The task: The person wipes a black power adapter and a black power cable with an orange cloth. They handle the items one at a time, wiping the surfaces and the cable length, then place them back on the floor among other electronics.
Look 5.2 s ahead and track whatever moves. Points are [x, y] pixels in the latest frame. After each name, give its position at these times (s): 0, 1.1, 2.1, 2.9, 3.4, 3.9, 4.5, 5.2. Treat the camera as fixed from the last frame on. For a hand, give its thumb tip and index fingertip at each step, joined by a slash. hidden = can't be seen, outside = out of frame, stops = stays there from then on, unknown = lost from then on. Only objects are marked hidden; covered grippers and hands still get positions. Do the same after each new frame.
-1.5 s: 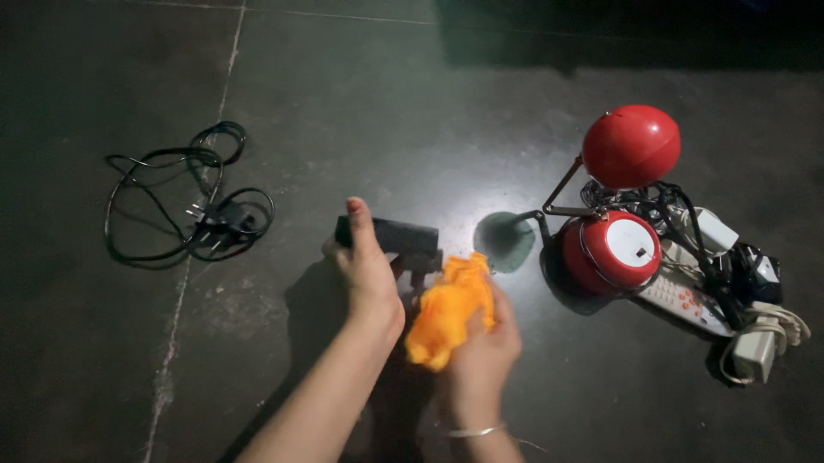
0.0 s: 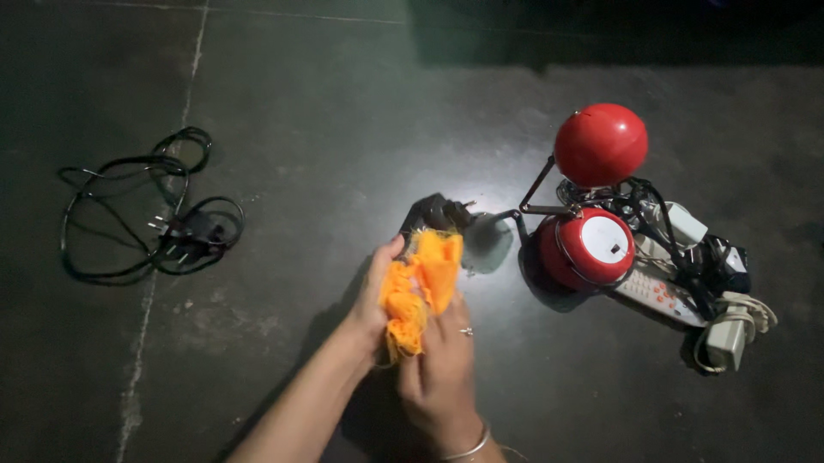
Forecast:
orange cloth: [420, 286] [535, 279] [439, 268] [440, 228] [480, 320] [440, 247] [422, 265] [429, 335]
black boxy battery charger: [431, 219] [449, 246] [495, 258] [471, 261] [453, 263] [425, 248] [394, 232] [506, 278]
left hand: [397, 238]/[447, 256] [466, 281]/[401, 212] [444, 293]/[414, 218] [441, 289]/[426, 236] [458, 301]/[416, 228] [431, 286]/[425, 243] [424, 278]/[381, 212] [495, 328]/[446, 215]
right hand: [416, 336]/[416, 287] [575, 285]/[574, 261] [431, 319]/[440, 266] [441, 280]/[441, 239] [500, 250]/[476, 248] [433, 265]/[442, 223] [425, 303]/[434, 250] [521, 277]/[515, 256]

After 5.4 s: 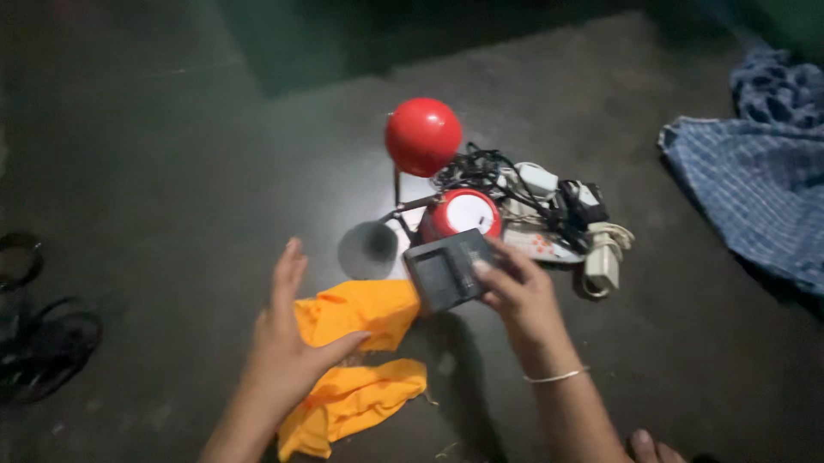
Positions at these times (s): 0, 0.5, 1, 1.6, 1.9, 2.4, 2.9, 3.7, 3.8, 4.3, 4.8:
orange cloth: [360, 354] [360, 354] [360, 354] [360, 354] [360, 354] [360, 354] [360, 354] [273, 273] [276, 270] [297, 240] [298, 243]
black boxy battery charger: [451, 270] [544, 210] [538, 212] [542, 208] [536, 203] stops
black power cable with two-pin plug: [39, 354] [39, 354] [39, 354] [39, 354] [39, 354] [39, 354] [39, 354] [39, 354] outside outside outside
black wall adapter with thin cord: [32, 341] [32, 341] [32, 341] [32, 341] [32, 341] [32, 341] [32, 341] [44, 331] [46, 331] [96, 308] [104, 297]
left hand: [363, 333]/[292, 240] [315, 320]/[269, 254] [298, 297]/[243, 249] [277, 277]/[223, 240] [273, 281]/[220, 247] [279, 280]/[232, 247] [277, 293]/[222, 260] [75, 361]/[72, 341] [78, 374]/[89, 356] [131, 331]/[104, 314] [100, 346]/[110, 351]
right hand: [483, 269]/[485, 242] [564, 207]/[580, 191] [555, 208]/[583, 191] [539, 216]/[592, 187] [540, 227]/[545, 218] [535, 229]/[539, 219] [332, 329]/[341, 263] [238, 328]/[223, 294] [247, 317]/[226, 283] [262, 288]/[246, 244] [262, 287]/[252, 247]

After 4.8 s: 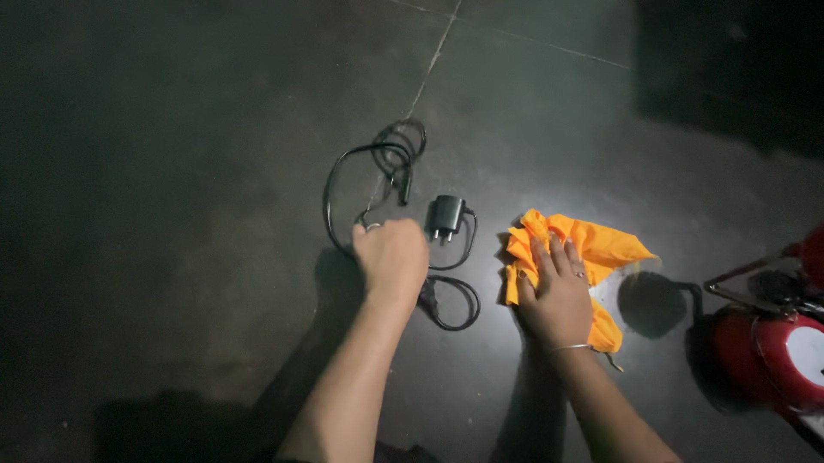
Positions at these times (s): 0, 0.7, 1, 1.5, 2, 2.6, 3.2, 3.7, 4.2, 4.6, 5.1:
orange cloth: [573, 260] [568, 265] [582, 269] [602, 313] [571, 275] [556, 279] [553, 275] [559, 277] [614, 287] [615, 290] [573, 290]
black power cable with two-pin plug: [328, 212] [386, 178] [469, 172] [518, 209] [511, 210] [472, 209] [473, 208] [467, 225] [509, 242] [524, 218] [557, 207]
black wall adapter with thin cord: [445, 215] [445, 215] [445, 215] [445, 215] [492, 232] [380, 202] [354, 210] [352, 214] [371, 216] stops
left hand: [407, 242]/[406, 248] [445, 205]/[434, 207] [542, 260]/[531, 254] [518, 271]/[500, 254] [489, 276]/[466, 221] [373, 218]/[367, 235] [443, 244]/[456, 226] [434, 209]/[420, 213] [461, 252]/[449, 233] [470, 286]/[473, 275] [527, 252]/[519, 221]
right hand: [520, 276]/[536, 239] [522, 284]/[532, 253] [560, 284]/[561, 257] [622, 280]/[625, 263] [545, 285]/[562, 255] [526, 291]/[542, 262] [522, 292]/[540, 262] [536, 290]/[555, 261] [597, 282]/[619, 270] [595, 283]/[614, 270] [568, 301]/[573, 279]

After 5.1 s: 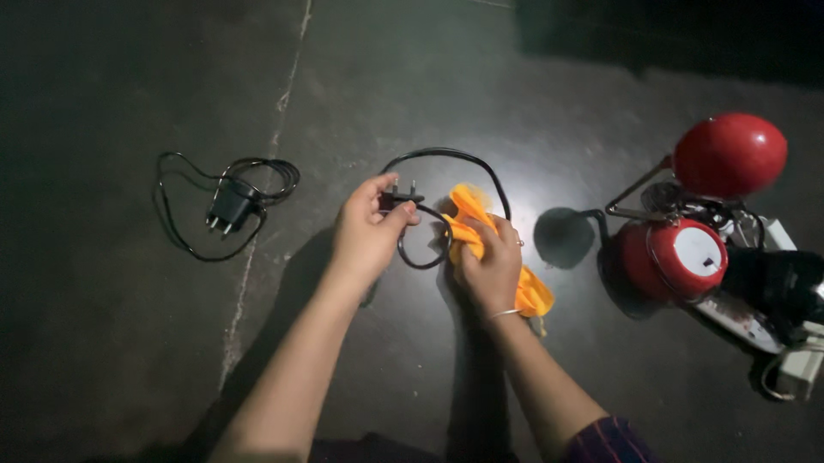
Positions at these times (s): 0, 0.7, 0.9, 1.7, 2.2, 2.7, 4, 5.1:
orange cloth: [479, 231] [554, 254] [519, 259] [495, 265] [483, 265] [473, 288] [499, 267] [478, 251]
black power cable with two-pin plug: [431, 152] [439, 131] [447, 139] [437, 123] [435, 130] [448, 116] [483, 183] [545, 160]
left hand: [410, 205]/[399, 175] [424, 215]/[422, 168] [404, 189]/[403, 188] [424, 209]/[404, 233] [463, 245]/[474, 238] [457, 255]/[460, 243] [427, 239]/[421, 228] [416, 236]/[407, 226]
right hand: [468, 245]/[468, 221] [576, 233]/[583, 228] [482, 281]/[521, 256] [480, 288]/[479, 260] [514, 235]/[498, 219] [495, 233]/[477, 231] [533, 205]/[512, 208] [508, 197]/[488, 195]

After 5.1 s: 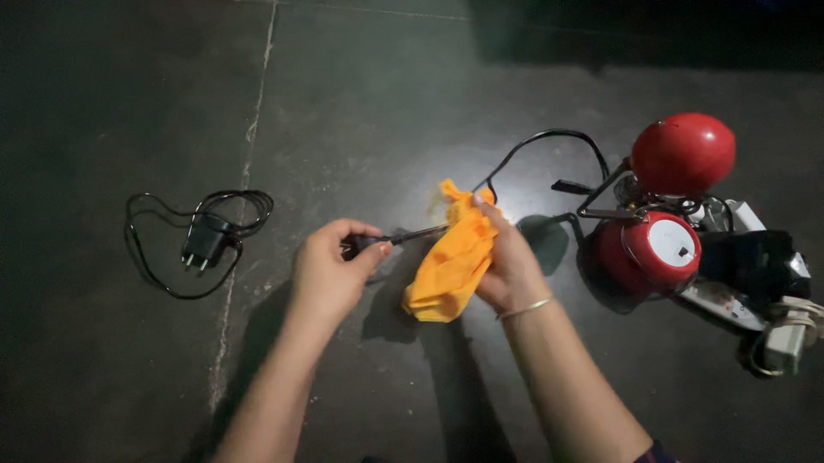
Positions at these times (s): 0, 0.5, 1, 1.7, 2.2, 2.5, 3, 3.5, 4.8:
orange cloth: [451, 257] [429, 276] [454, 260] [437, 245] [444, 233] [424, 245] [430, 247] [400, 257] [407, 241]
black power cable with two-pin plug: [505, 162] [487, 160] [515, 175] [465, 177] [477, 169] [463, 170] [470, 175] [469, 183] [465, 169]
left hand: [387, 249]/[378, 240] [385, 249]/[377, 240] [380, 259]/[374, 252] [339, 252]/[333, 246] [384, 254]/[372, 244] [395, 263]/[384, 251] [385, 251]/[381, 253] [353, 259]/[353, 260] [365, 241]/[361, 270]
right hand: [473, 201]/[455, 202] [447, 217]/[433, 216] [457, 212]/[461, 205] [487, 211]/[446, 203] [472, 212]/[454, 194] [419, 250]/[410, 239] [425, 219]/[419, 212] [398, 223]/[385, 225] [402, 213]/[402, 206]

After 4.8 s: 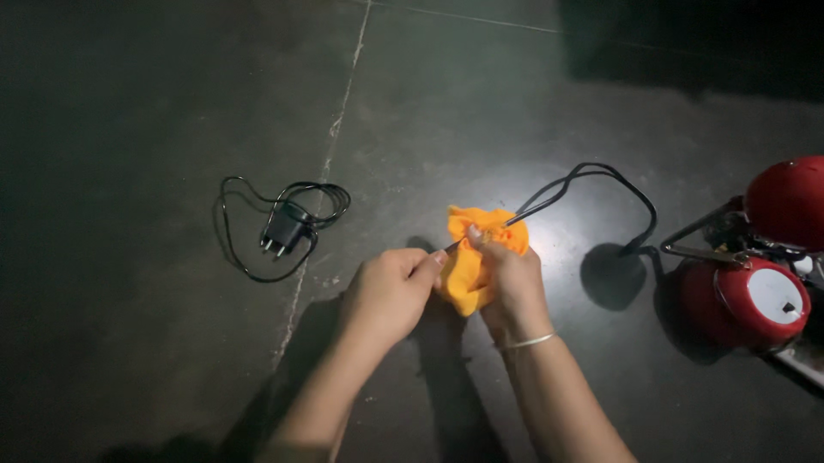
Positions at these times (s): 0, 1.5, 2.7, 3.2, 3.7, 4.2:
orange cloth: [476, 260] [536, 262] [505, 284] [499, 287] [496, 281] [521, 253]
black power cable with two-pin plug: [547, 195] [417, 243] [478, 266] [456, 247] [429, 250] [479, 263]
left hand: [440, 257]/[430, 284] [360, 245]/[358, 242] [462, 271]/[461, 264] [441, 254]/[438, 248] [430, 253]/[425, 248] [470, 270]/[472, 261]
right hand: [476, 232]/[474, 224] [562, 227]/[535, 222] [549, 242]/[525, 239] [526, 254]/[514, 248] [497, 306]/[503, 274] [528, 234]/[511, 236]

